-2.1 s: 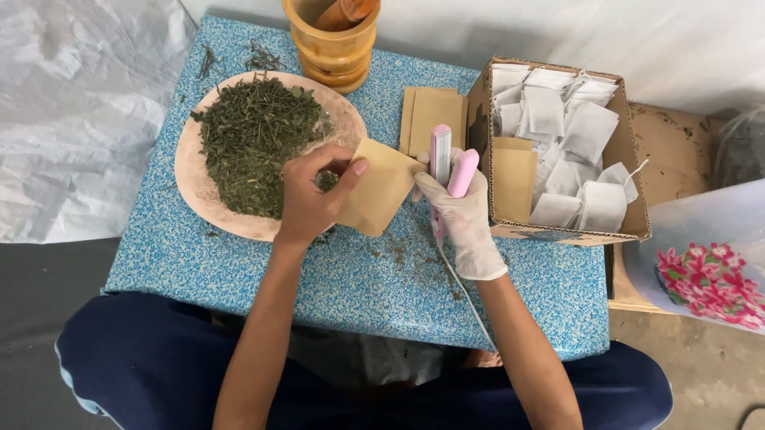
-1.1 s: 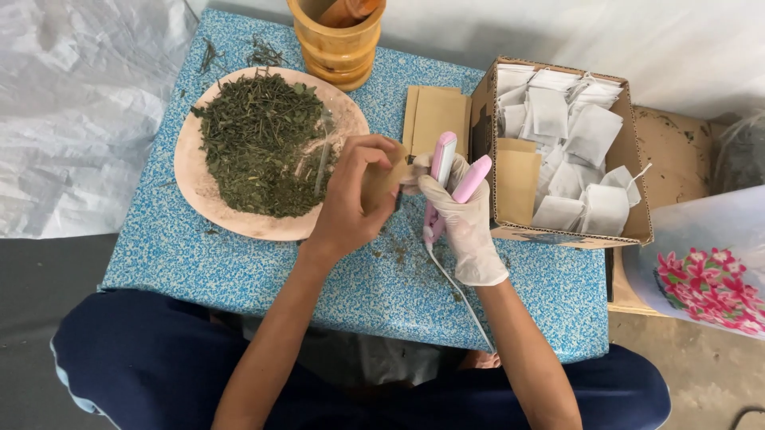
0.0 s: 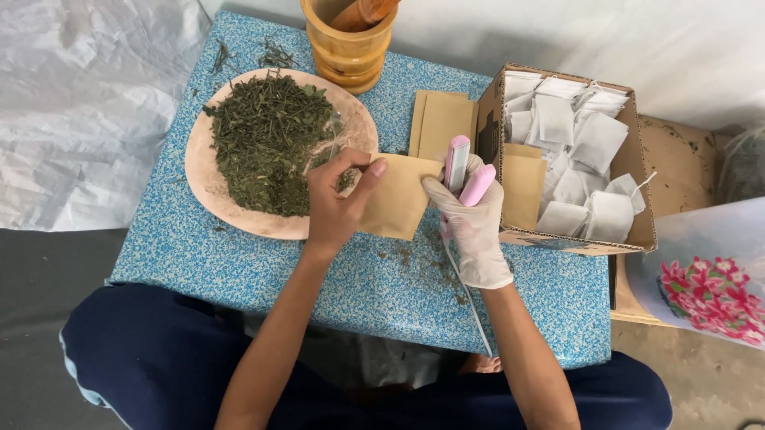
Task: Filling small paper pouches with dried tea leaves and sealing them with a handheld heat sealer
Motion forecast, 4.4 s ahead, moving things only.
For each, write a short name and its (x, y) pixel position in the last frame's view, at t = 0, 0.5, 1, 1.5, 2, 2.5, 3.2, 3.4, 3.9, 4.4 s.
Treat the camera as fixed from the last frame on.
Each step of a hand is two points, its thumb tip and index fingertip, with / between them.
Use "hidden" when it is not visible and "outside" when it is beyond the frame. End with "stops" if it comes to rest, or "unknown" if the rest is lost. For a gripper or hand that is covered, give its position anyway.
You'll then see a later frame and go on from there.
brown paper pouch: (399, 196) (403, 194) (399, 200) (397, 197) (392, 188) (404, 185) (390, 187) stops
pink handheld heat sealer: (463, 189) (469, 186) (464, 188) (460, 187) (461, 184) (435, 170) (417, 178) stops
left hand: (384, 161)/(381, 173) (390, 169)/(383, 174) (386, 164)/(379, 180) (395, 172)/(370, 194) (388, 162)/(380, 185) (405, 151)/(391, 176) (387, 147)/(387, 172) (392, 146)/(394, 163) (387, 144)/(385, 163) (391, 150)/(382, 164)
right hand: (426, 181)/(445, 165) (429, 175)/(451, 165) (424, 175)/(443, 161) (423, 174)/(444, 163) (439, 174)/(454, 147) (422, 176)/(437, 143) (395, 184)/(405, 174) (395, 188)/(405, 181) stops

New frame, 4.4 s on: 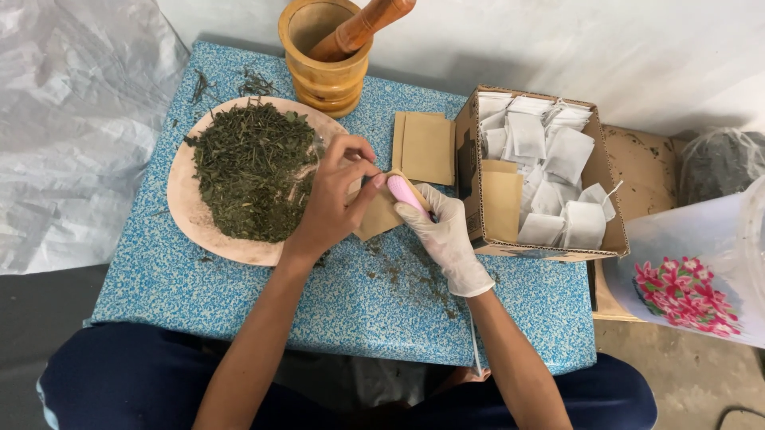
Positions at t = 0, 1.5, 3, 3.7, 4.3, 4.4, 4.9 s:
brown paper pouch: (380, 210) (377, 202) (376, 201) (371, 198) (369, 192) stops
left hand: (386, 173)/(377, 187) (381, 172)/(368, 186) (390, 178)/(369, 192) (382, 173)/(361, 187) (372, 165)/(348, 182) (372, 166)/(347, 181) (367, 162)/(342, 179)

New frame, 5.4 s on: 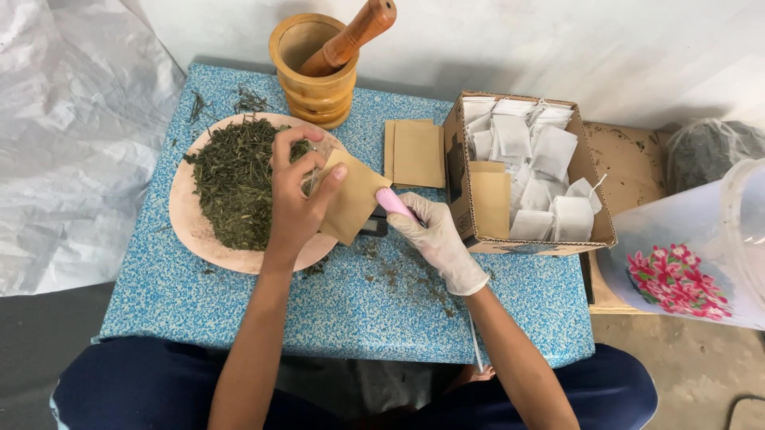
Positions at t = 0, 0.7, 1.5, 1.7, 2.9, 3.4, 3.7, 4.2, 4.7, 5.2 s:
brown paper pouch: (349, 196) (349, 193) (374, 207) (374, 209) (376, 215) (374, 216) (374, 217) (375, 214) (377, 202) (374, 211)
pink handheld heat sealer: (397, 208) (410, 199) (440, 204) (442, 201) (444, 199) (452, 195) (438, 198) (440, 199) (443, 198) (428, 194)
left hand: (349, 166)/(323, 188) (341, 164)/(337, 182) (369, 180)/(362, 189) (373, 183)/(365, 192) (382, 204)/(380, 205) (380, 206)/(379, 205) (385, 211)/(383, 213) (381, 190)/(375, 192) (379, 191)/(368, 196) (366, 179)/(361, 205)
right hand: (383, 213)/(385, 215) (413, 199)/(394, 208) (412, 196)/(419, 191) (406, 197)/(420, 185) (408, 196)/(422, 184) (418, 186)/(431, 176) (399, 198)/(414, 181) (402, 197)/(416, 185) (406, 196)/(422, 174) (427, 197)/(422, 173)

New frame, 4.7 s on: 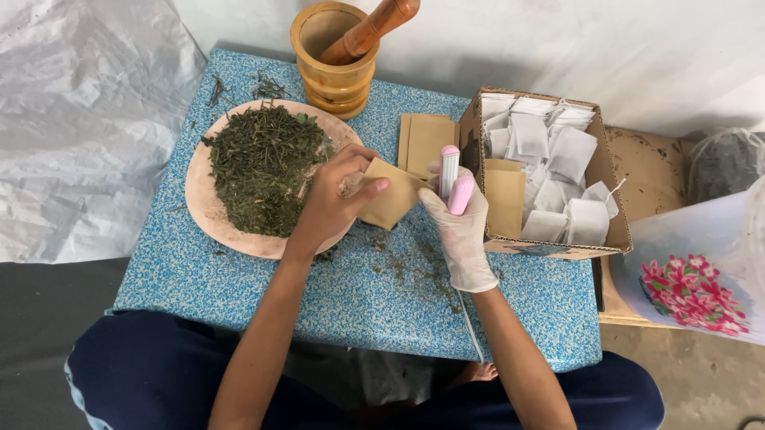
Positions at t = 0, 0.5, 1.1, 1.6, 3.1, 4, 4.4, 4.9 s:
brown paper pouch: (388, 193) (385, 201) (380, 193) (381, 206) (381, 205) (377, 206) (373, 211) (371, 210)
pink handheld heat sealer: (455, 192) (440, 188) (421, 194) (413, 198) (414, 201) (411, 202) stops
left hand: (391, 181)/(380, 187) (379, 169)/(372, 196) (376, 161)/(375, 184) (391, 179)/(402, 186) (392, 182)/(377, 187) (387, 184)/(379, 188) (388, 180)/(376, 189) (384, 176)/(370, 187)
right hand: (418, 189)/(436, 168) (439, 190)/(436, 166) (396, 202)/(411, 176) (386, 209)/(402, 189) (387, 208)/(396, 198) stops

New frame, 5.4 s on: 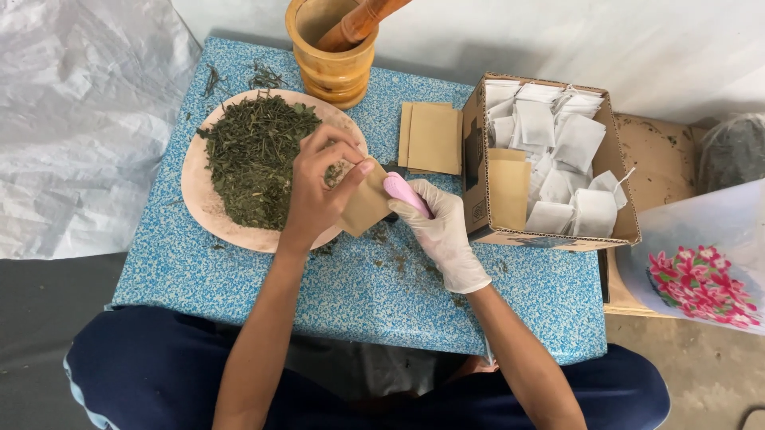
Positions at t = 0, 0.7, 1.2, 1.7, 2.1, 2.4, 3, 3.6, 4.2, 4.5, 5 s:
brown paper pouch: (365, 198) (357, 194) (354, 193) (352, 192) (351, 189) (335, 175) (382, 199) (385, 201) (397, 196) (393, 192) (386, 183)
pink handheld heat sealer: (406, 196) (403, 198) (403, 201) (403, 204) (406, 203) (416, 196) (443, 188) (449, 186) (461, 185) (463, 186) (455, 189)
left hand: (375, 162)/(362, 176) (362, 155)/(351, 169) (359, 152)/(348, 165) (352, 148)/(344, 163) (347, 146)/(340, 157) (318, 134)/(317, 147) (379, 165)/(375, 169) (388, 179)/(381, 180) (389, 182)/(384, 184) (386, 178)/(380, 182) (377, 167)/(375, 171)
right hand: (383, 202)/(392, 197) (384, 207)/(391, 202) (382, 210)/(388, 203) (382, 212)/(387, 205) (385, 212)/(389, 204) (398, 197)/(400, 198) (408, 187)/(422, 178) (415, 184)/(429, 176) (427, 174)/(443, 166) (431, 174)/(443, 167) (422, 179)/(435, 172)

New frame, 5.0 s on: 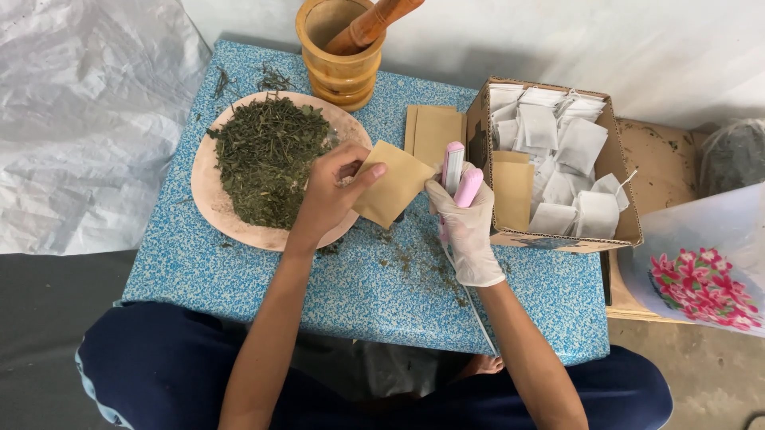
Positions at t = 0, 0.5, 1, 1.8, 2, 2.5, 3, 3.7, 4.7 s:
brown paper pouch: (391, 184) (385, 181) (381, 190) (381, 196) (381, 196) (380, 196) (380, 195) (376, 193) (368, 188)
pink handheld heat sealer: (459, 190) (440, 182) (419, 180) (413, 190) (414, 189) (415, 188) (414, 190) (412, 193) (409, 197)
left hand: (383, 167)/(380, 172) (376, 159)/(378, 160) (380, 161)/(384, 164) (385, 174)/(390, 171) (387, 174)/(391, 173) (388, 174)/(392, 175) (389, 172)/(378, 181) (383, 166)/(371, 178) (375, 160)/(361, 174)
right hand: (426, 180)/(440, 173) (412, 194)/(428, 156) (403, 194)/(412, 164) (393, 199)/(401, 189) (395, 198)/(401, 192) (397, 195)/(403, 197) (399, 196)/(404, 203) (397, 200)/(404, 207) (395, 204)/(400, 209)

